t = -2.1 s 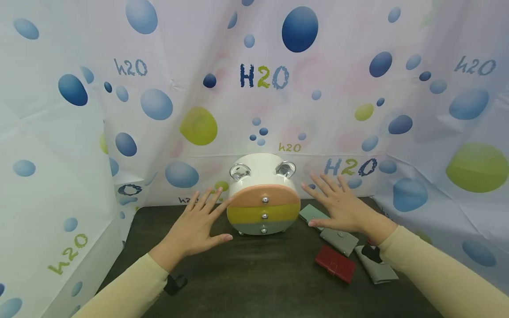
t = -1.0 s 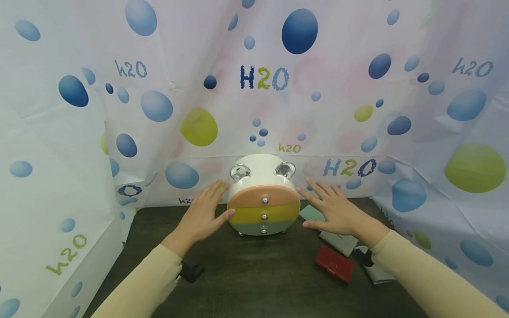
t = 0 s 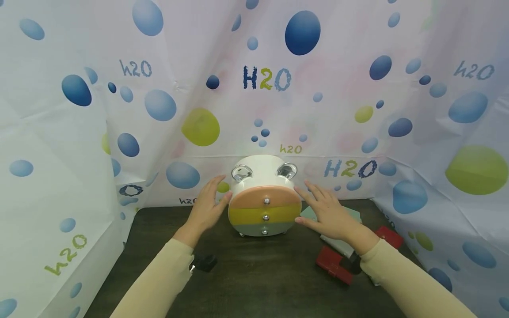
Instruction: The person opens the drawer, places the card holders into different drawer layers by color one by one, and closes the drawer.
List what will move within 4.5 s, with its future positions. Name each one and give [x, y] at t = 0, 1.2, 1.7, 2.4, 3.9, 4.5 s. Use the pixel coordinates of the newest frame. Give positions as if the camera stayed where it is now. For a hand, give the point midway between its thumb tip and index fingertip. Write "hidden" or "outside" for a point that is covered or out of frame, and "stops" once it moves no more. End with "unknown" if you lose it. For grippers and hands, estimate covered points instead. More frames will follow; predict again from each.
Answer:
left hand: [228, 184] [232, 177] [236, 176] [238, 176] [239, 180] [239, 180]

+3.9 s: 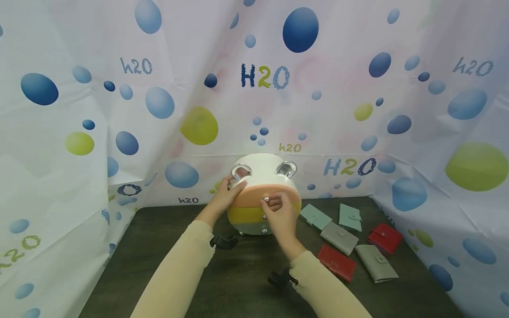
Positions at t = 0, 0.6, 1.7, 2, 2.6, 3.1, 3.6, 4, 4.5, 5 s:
orange drawer with silver knob: [265, 196] [265, 197] [266, 200] [267, 202] [268, 206] [269, 210] [269, 213] stops
right hand: [265, 200] [264, 201] [266, 207] [267, 210] [268, 217] [267, 222] [268, 226] [268, 229] stops

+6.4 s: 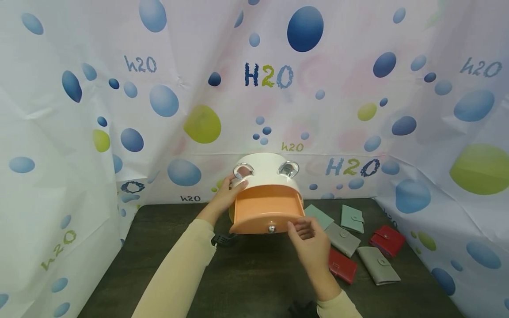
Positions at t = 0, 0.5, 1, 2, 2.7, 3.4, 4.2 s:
right hand: [292, 225] [312, 221] [321, 225] [333, 246] [329, 253] [329, 260] [329, 262]

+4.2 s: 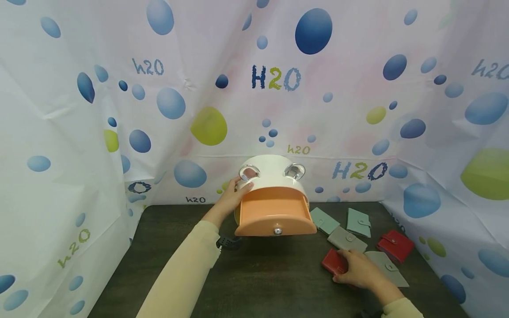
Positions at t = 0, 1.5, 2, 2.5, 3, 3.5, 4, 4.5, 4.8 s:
long red card holder: [340, 267] [341, 267] [343, 259] [347, 244] [349, 226] [348, 213] [340, 200] [328, 190] [315, 187]
right hand: [335, 267] [336, 267] [339, 260] [343, 246] [345, 229] [343, 214] [335, 202] [322, 193] [309, 190]

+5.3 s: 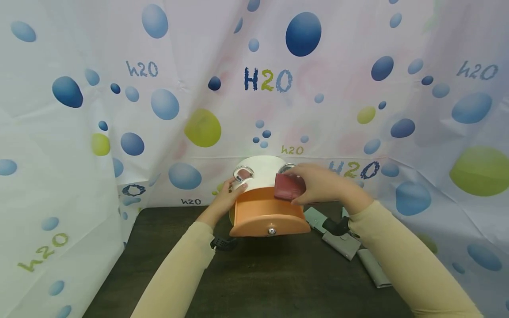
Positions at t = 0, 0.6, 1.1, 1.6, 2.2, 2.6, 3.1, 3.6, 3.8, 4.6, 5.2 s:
long red card holder: [293, 189] [281, 191] [275, 196] [268, 209] stops
right hand: [287, 190] [274, 193] [269, 197] [268, 193] [269, 192] [274, 191] [283, 189] [300, 186] [306, 187] [339, 189] [360, 196]

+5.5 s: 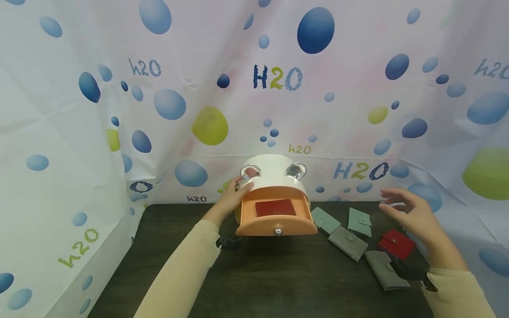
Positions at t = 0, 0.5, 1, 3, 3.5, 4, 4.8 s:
right hand: [380, 200] [388, 211] [391, 223] [404, 253] unknown

